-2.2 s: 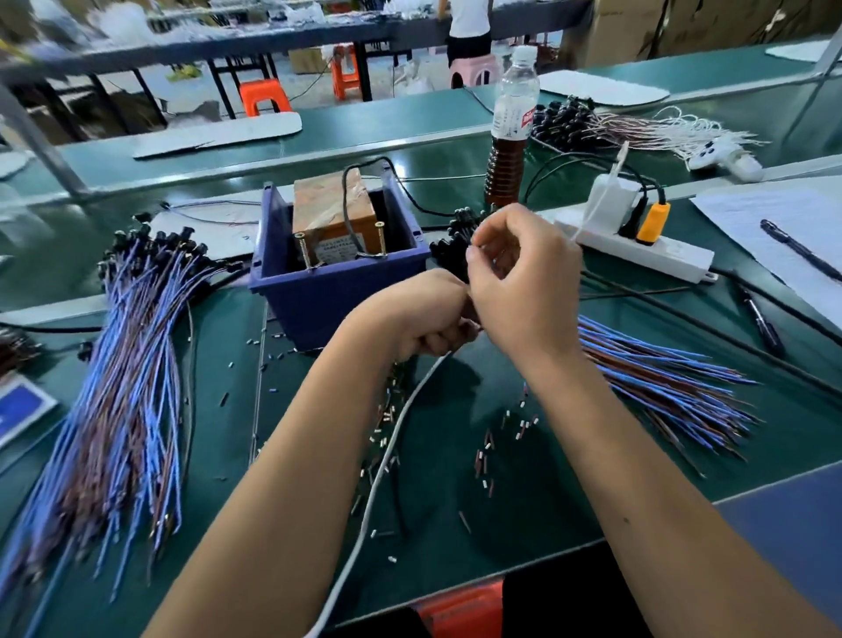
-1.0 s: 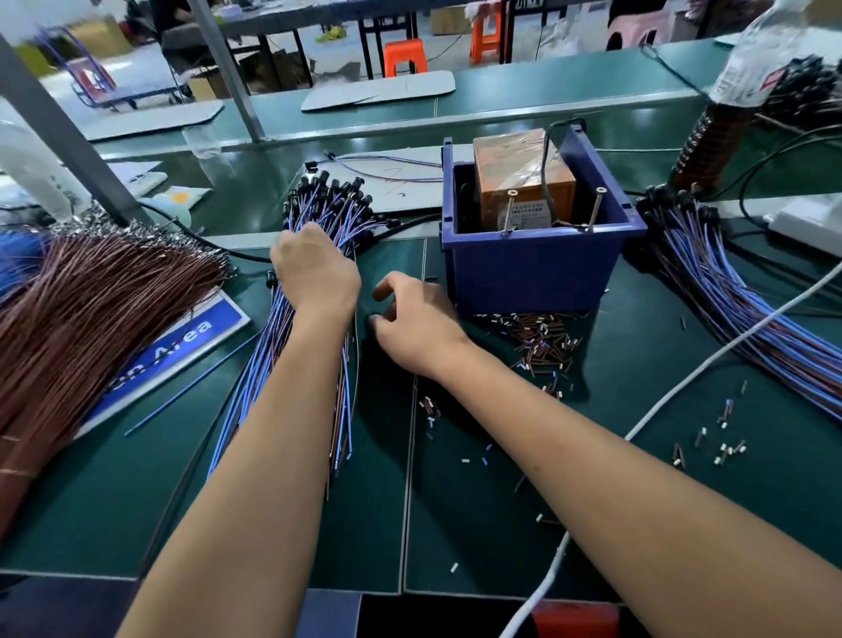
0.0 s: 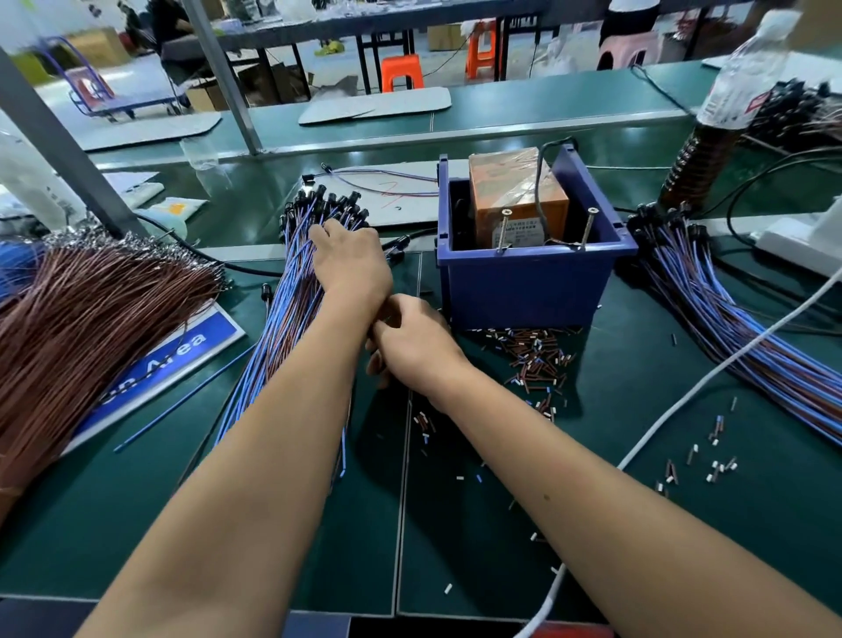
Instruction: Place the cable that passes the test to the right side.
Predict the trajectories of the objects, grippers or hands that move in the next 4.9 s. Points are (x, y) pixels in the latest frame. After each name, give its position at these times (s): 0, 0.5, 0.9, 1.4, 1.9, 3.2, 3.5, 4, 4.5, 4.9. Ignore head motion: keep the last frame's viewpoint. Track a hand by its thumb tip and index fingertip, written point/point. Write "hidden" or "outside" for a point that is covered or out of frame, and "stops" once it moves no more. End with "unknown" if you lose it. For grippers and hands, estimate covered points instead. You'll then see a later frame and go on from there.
blue and brown cable with black lamp socket: (335, 309) (357, 274) (384, 200) (555, 293) (551, 298) (507, 302) (513, 303) (488, 284) (512, 292) (529, 375)
left hand: (366, 259)/(368, 248) (365, 180)/(373, 193) unknown
right hand: (377, 323)/(369, 330) (361, 307)/(348, 315) (435, 239)/(405, 246) (552, 318)/(531, 315) (553, 311)/(560, 313) (566, 292)/(565, 298) (564, 293)/(561, 301) (578, 281)/(582, 285) (562, 282)/(565, 280) (626, 251)/(615, 260)

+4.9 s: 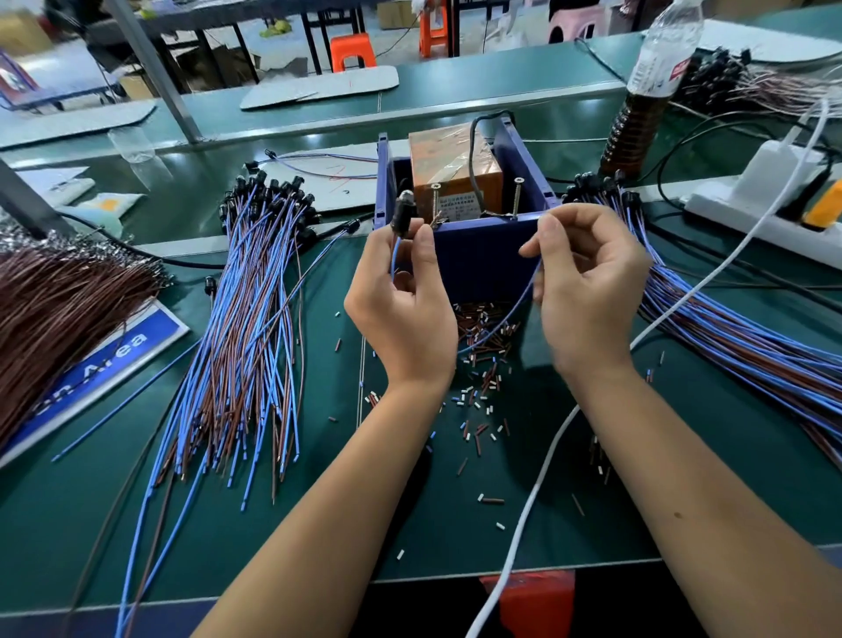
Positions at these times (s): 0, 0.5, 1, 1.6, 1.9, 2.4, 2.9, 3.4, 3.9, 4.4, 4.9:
blue and brown cable with black lamp socket: (471, 346) (467, 349) (472, 350) (495, 343) (645, 326) (810, 339) (711, 277) (685, 291) hidden hidden hidden
blue and brown cable with black lamp socket: hidden hidden hidden hidden hidden hidden hidden hidden hidden (280, 321) (270, 277)
left hand: (411, 233)/(417, 246) (404, 226)/(412, 236) (411, 229)/(417, 236) (432, 213)/(441, 225) (660, 230)/(665, 253) (785, 282)/(817, 288) (638, 165)/(648, 198) (642, 246)/(627, 254) (465, 330)/(489, 357) (284, 285)/(282, 272) (221, 196)/(229, 194)
right hand: (553, 218)/(544, 228) (536, 207)/(524, 210) (537, 207)/(525, 209) (570, 211)/(563, 208) (730, 228)/(728, 210) outside (755, 290)/(757, 311) (708, 295)/(711, 290) (478, 268)/(493, 287) (317, 326)/(311, 326) (282, 259)/(284, 290)

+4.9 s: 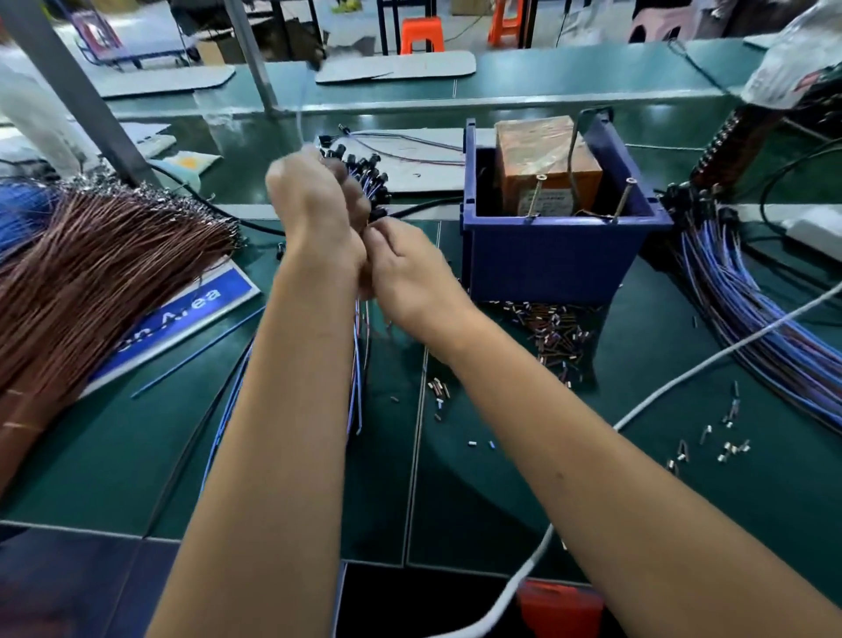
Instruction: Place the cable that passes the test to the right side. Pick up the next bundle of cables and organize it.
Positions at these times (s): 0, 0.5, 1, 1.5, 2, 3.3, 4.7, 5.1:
blue and brown cable with black lamp socket: (353, 250) (389, 229) (596, 280) (547, 301) (534, 299) (530, 263) (553, 350) (642, 342)
left hand: (316, 164)/(327, 163) (259, 105)/(281, 125) (621, 275)/(580, 271) (562, 289)/(569, 283) (549, 291)/(559, 291) (542, 251)/(550, 259) (509, 225)/(517, 235) (618, 231)/(626, 242)
right hand: (369, 234)/(366, 265) (524, 287)/(514, 315) (595, 285)/(608, 292) (601, 285)/(599, 281) (615, 269)/(608, 279) (614, 243)/(618, 249) (644, 229)/(629, 213) (728, 241)/(741, 219)

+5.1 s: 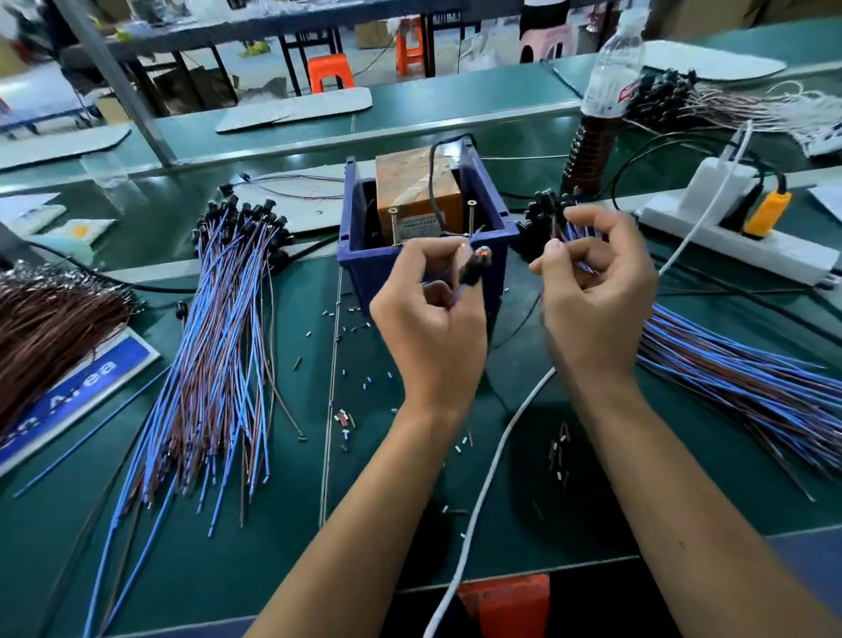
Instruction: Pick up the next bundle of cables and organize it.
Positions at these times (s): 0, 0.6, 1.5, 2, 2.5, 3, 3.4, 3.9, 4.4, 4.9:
blue and brown cable with black lamp socket: (497, 345) (751, 346) (664, 284) (637, 295) (617, 294) hidden hidden hidden hidden hidden
blue and brown cable with black lamp socket: hidden hidden hidden hidden hidden hidden hidden hidden (286, 357) (301, 372)
left hand: (459, 250)/(467, 260) (737, 307)/(782, 303) (572, 200)/(596, 205) (589, 251)/(582, 214) (561, 249)/(562, 248) (558, 293)/(578, 298) (337, 335)/(344, 338) (237, 293)/(224, 286) (248, 292)/(252, 311) (289, 289)/(270, 283)
right hand: (557, 243)/(562, 224) (828, 289)/outside (729, 274)/(731, 292) (658, 279)/(661, 283) (632, 314)/(627, 313) (587, 232)/(575, 235) (340, 313)/(337, 314) (285, 349)/(286, 323) (299, 323)/(296, 339) (292, 335)/(296, 353)

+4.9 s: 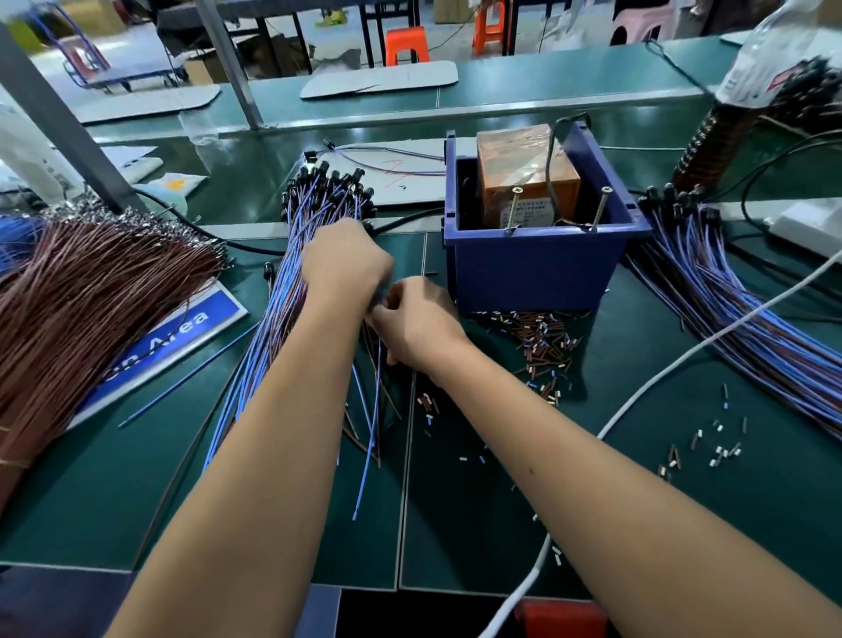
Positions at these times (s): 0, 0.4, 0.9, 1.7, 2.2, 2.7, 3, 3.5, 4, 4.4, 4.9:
blue and brown cable with black lamp socket: (379, 349) (370, 287) (395, 230) (545, 297) (536, 289) (539, 293) (537, 290) (541, 281) (529, 272) (543, 342) (544, 343)
left hand: (375, 263)/(356, 255) (353, 199)/(361, 193) (267, 87)/(304, 120) (531, 261)/(519, 290) (548, 278)/(544, 297) (559, 283)/(553, 299) (560, 280)/(550, 303) (559, 275)/(569, 296) (535, 247)/(540, 270) (481, 246)/(487, 225) (478, 254)/(495, 238)
right hand: (378, 310)/(381, 329) (361, 267)/(369, 282) (496, 284)/(480, 307) (585, 300)/(585, 296) (602, 281)/(601, 286) (594, 273)/(591, 291) (636, 251)/(629, 272) (594, 259)/(581, 266) (579, 259)/(578, 262) (618, 234)/(614, 223) (626, 229)/(615, 212)

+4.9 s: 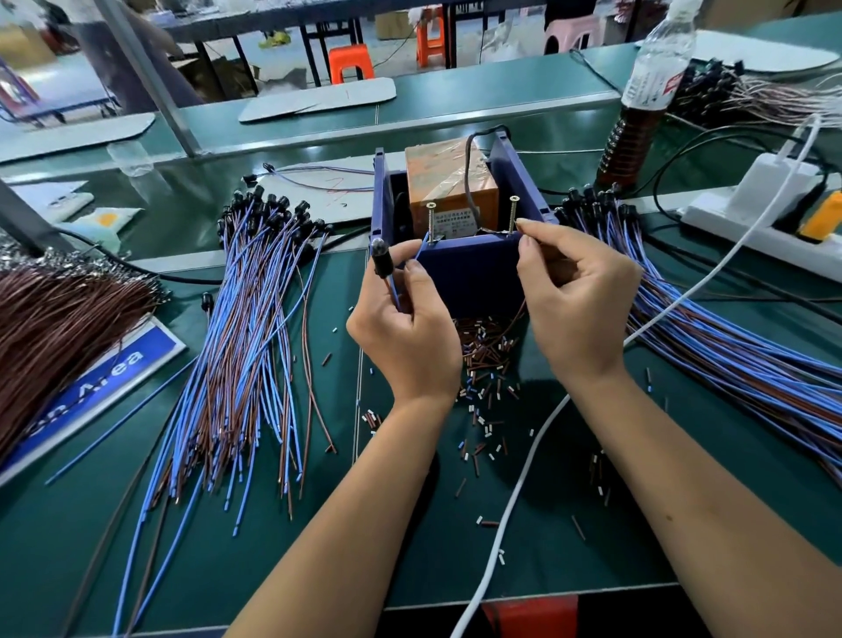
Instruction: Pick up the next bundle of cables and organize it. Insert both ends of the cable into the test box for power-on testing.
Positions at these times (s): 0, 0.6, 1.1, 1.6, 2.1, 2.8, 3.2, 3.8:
blue and brown cable with black lamp socket: (476, 347) (475, 351) (492, 342) (748, 324) (761, 325) (694, 285) (656, 292) hidden
left hand: (405, 267)/(418, 250) (403, 270)/(419, 254) (404, 268)/(419, 254) (735, 286)/(751, 309) (769, 233)/(796, 231) (599, 196)/(621, 197) (621, 236)/(593, 232) (598, 310)/(613, 324)
right hand: (538, 231)/(527, 216) (534, 234)/(523, 221) (568, 231)/(557, 215) outside (814, 250)/outside (761, 265)/(761, 291) (661, 292)/(677, 297) (625, 237)/(633, 251)

